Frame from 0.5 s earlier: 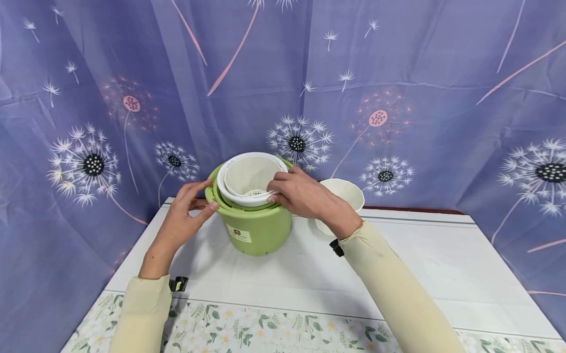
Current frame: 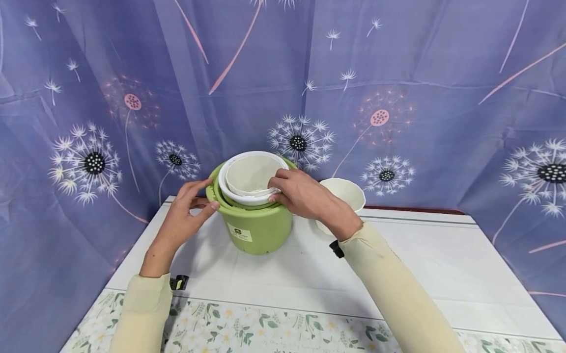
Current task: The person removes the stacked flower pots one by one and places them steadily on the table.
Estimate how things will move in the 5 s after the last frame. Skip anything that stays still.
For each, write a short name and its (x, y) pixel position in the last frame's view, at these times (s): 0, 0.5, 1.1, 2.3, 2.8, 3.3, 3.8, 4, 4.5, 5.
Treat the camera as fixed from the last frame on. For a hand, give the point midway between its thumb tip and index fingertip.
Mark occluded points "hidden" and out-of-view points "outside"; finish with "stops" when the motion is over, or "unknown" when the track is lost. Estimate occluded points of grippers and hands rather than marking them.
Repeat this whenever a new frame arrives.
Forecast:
cream faceted flower pot: (255, 175) (255, 174) (255, 171) (254, 167) (256, 164) (256, 160) (260, 154) (262, 152) (269, 147) (280, 146)
right hand: (274, 196) (273, 195) (272, 194) (273, 185) (274, 183) (275, 178) (279, 174) (281, 172) (287, 170) (298, 171)

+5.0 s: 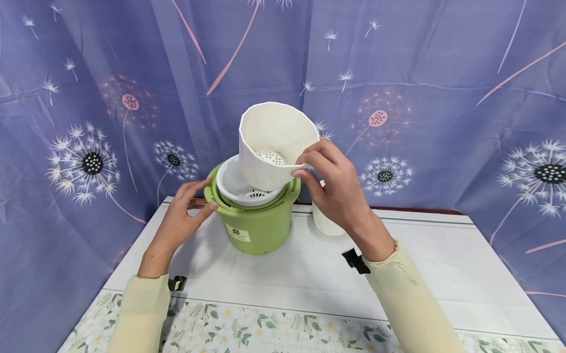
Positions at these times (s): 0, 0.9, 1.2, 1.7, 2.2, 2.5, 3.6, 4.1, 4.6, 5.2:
cream faceted flower pot: (278, 146) (301, 153) (308, 158) (319, 163) (330, 169) (336, 171) (381, 174) (395, 174) (408, 175) (423, 175)
right hand: (296, 172) (321, 183) (327, 190) (339, 196) (350, 201) (357, 202) (399, 201) (413, 198) (425, 199) (440, 196)

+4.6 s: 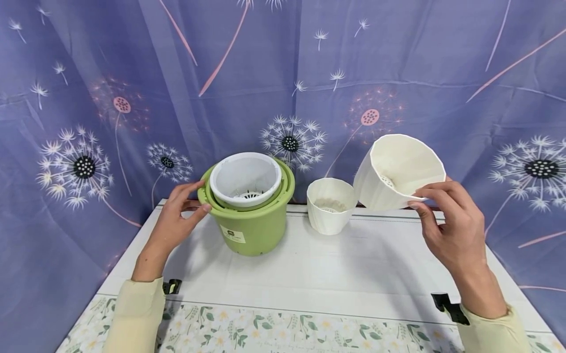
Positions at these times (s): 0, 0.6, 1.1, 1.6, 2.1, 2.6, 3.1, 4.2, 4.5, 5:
cream faceted flower pot: (399, 173) (413, 173) (413, 175) (408, 179) (406, 183) (402, 188) (400, 191) (395, 196) stops
right hand: (415, 196) (431, 193) (430, 192) (425, 194) (421, 197) (416, 202) (413, 204) (408, 209) stops

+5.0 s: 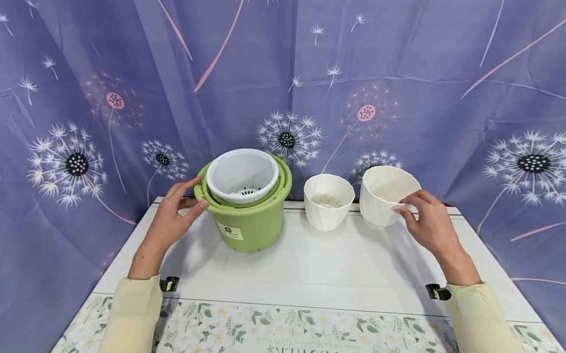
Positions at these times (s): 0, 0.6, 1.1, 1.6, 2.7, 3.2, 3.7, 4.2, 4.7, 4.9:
right hand: (402, 208) (398, 211) (395, 214) (394, 215) (393, 215) (393, 212) (392, 208) (389, 206) (385, 206) (383, 206)

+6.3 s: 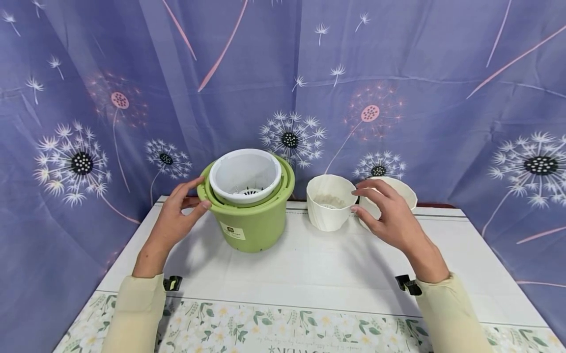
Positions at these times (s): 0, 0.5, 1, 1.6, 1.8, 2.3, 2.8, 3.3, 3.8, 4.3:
right hand: (356, 203) (344, 201) (337, 200) (323, 198) (319, 197) (307, 196) (294, 195) (281, 194) (272, 193) (267, 192)

